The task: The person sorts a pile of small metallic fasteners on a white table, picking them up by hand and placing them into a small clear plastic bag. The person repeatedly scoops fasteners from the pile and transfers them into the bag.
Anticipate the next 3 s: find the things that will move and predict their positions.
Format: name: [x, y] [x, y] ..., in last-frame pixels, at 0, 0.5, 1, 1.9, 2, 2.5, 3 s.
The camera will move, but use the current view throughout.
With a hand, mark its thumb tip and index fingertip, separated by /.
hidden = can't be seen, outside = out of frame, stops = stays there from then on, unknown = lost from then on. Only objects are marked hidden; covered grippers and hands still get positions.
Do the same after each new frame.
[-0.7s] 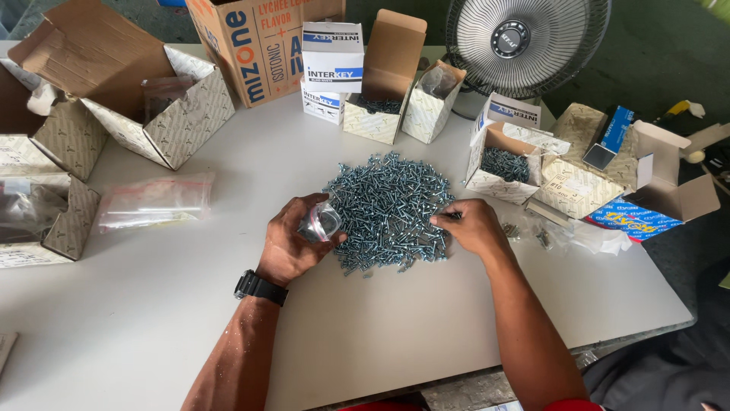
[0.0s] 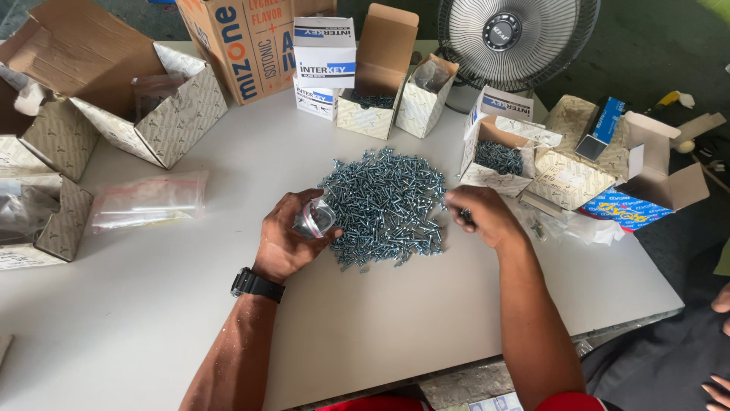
handful of metallic screws: [464, 215] [445, 210] [447, 212] [420, 203] [395, 205] [339, 201] [326, 208]
left hand: [340, 230]/[317, 210] [339, 232]/[322, 200] [339, 231]/[318, 207] [343, 231]/[327, 197] [343, 231]/[325, 198] [336, 231]/[318, 195] [341, 232]/[320, 203]
right hand: [447, 195]/[447, 202] [429, 213]/[434, 215] [424, 222]/[428, 218] [414, 191]/[409, 198] [393, 193]/[385, 200] [349, 209]/[322, 196] [337, 206]/[312, 186]

